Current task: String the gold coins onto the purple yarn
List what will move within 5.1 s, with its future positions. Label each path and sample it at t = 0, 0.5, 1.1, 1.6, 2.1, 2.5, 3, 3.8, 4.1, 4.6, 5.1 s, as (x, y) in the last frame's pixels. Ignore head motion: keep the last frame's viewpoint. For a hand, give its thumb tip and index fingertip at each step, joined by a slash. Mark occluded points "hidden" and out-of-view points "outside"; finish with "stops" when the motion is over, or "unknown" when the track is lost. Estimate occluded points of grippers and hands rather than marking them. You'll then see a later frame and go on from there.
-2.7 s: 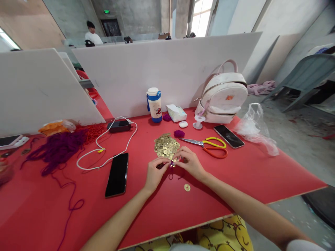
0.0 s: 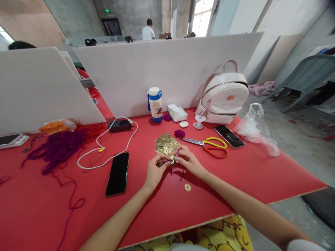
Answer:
purple yarn strand with gold coins: (172, 162) (171, 163) (170, 160) (165, 155) (163, 149) (162, 150) (176, 159) (173, 159) (172, 159) (171, 157) (176, 156)
left hand: (171, 162)/(169, 160) (171, 162)/(172, 157) (169, 157)/(169, 162) (166, 151)/(167, 156) (163, 146)/(164, 152) (163, 148)/(165, 152) (175, 162)/(178, 164) (172, 159)/(173, 160) (172, 157)/(171, 159) (169, 154)/(168, 156) (172, 156)/(173, 157)
right hand: (175, 158)/(171, 157) (184, 149)/(183, 159) (180, 153)/(178, 153) (167, 156)/(167, 159) (171, 153)/(171, 158) (171, 157)/(168, 159) (175, 151)/(175, 157) (172, 154)/(173, 160) (171, 156)/(171, 162) (174, 156)/(174, 150) (180, 146)/(179, 152)

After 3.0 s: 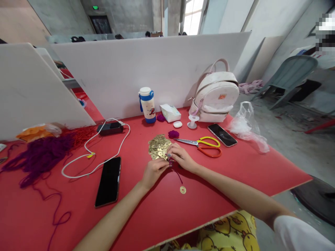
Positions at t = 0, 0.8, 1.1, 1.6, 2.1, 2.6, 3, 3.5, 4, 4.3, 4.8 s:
purple yarn strand with gold coins: (170, 162) (167, 162) (166, 162) (165, 161) (170, 159) (172, 165) (164, 156) (159, 156) (163, 160) (167, 159) (167, 159)
left hand: (170, 166)/(172, 167) (166, 162)/(167, 163) (166, 160)/(165, 163) (163, 158)/(162, 160) (166, 159)/(167, 160) (171, 166)/(171, 169) (159, 153)/(159, 155) (160, 153)/(159, 156) (164, 159)/(164, 160) (164, 158)/(166, 158) (166, 158)/(168, 158)
right hand: (168, 154)/(169, 160) (165, 157)/(167, 163) (165, 159)/(166, 165) (168, 159)/(168, 153) (173, 149)/(173, 154) (170, 149)/(173, 156) (185, 136)/(184, 135) (162, 165)/(159, 160) (163, 167)/(164, 171) (169, 156)/(169, 161) (170, 153)/(169, 159)

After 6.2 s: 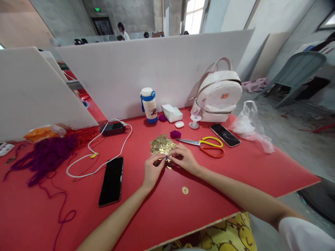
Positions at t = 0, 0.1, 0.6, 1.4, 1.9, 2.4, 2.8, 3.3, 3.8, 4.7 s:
left hand: (166, 159)/(168, 158) (166, 158)/(168, 158) (168, 160)/(169, 160) (165, 159)/(168, 158) (167, 159)/(169, 159) (168, 160)/(169, 159) (164, 154)/(164, 153) (166, 154)/(165, 153) (171, 157)/(169, 156) (167, 161)/(166, 157)
right hand: (169, 157)/(168, 157) (169, 158)/(168, 158) (168, 159)/(169, 158) (170, 157)/(171, 155) (172, 154)/(173, 153) (184, 136)/(181, 136) (170, 155)/(170, 156) (167, 164)/(166, 164) (168, 165)/(168, 171) (174, 153)/(174, 162)

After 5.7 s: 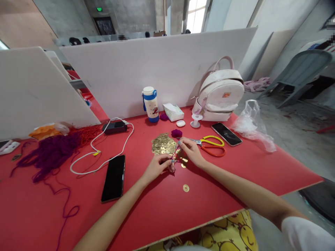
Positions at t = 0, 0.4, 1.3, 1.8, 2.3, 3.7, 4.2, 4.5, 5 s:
purple yarn strand with gold coins: (173, 160) (165, 152) (170, 156) (170, 160) (172, 160) (168, 160) (168, 156) (171, 157) (171, 157)
left hand: (175, 160)/(174, 164) (165, 151)/(165, 158) (168, 159)/(169, 162) (169, 157)/(171, 159) (171, 159)/(171, 161) (168, 156)/(169, 158) stops
right hand: (179, 142)/(179, 148) (176, 148)/(173, 150) (172, 154)/(170, 157) (170, 157)/(172, 162) (176, 147)/(179, 154) (169, 164)/(172, 170) (174, 153)/(171, 156) (174, 149)/(172, 154) (176, 149)/(175, 155)

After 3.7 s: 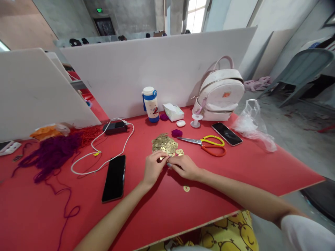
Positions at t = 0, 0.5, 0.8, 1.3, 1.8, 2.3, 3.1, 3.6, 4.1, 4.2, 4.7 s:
right hand: (170, 164)/(172, 170) (174, 153)/(171, 156) (175, 149)/(173, 154) (177, 149)/(175, 155) (173, 152)/(172, 152) (172, 154)/(171, 155) (171, 158)/(172, 158) (171, 155)/(173, 155) (171, 157)/(171, 157) (172, 157)/(173, 159) (183, 139)/(183, 135)

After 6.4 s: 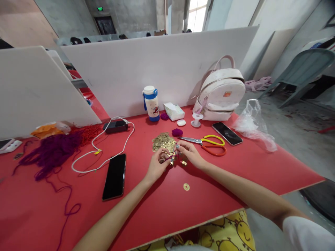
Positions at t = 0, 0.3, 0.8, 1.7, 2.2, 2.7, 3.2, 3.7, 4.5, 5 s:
purple yarn strand with gold coins: (172, 156) (172, 157) (172, 159) (171, 153) (171, 154) (174, 156) (174, 158) (166, 147) (171, 153) (172, 152)
left hand: (173, 160)/(169, 155) (172, 161)/(171, 157) (173, 157)/(173, 160) (172, 156)/(173, 158) (169, 153)/(170, 153) (172, 153)/(171, 155) (174, 156)/(173, 159) (166, 145)/(166, 147) (172, 148)/(171, 150) (172, 151)/(173, 151)
right hand: (176, 146)/(176, 152) (179, 144)/(178, 150) (178, 142)/(177, 144) (175, 153)/(172, 155) (173, 153)/(174, 158) (177, 153)/(175, 148) (182, 139)/(180, 146) (172, 157)/(168, 153) (171, 161)/(170, 164) (176, 149)/(174, 152)

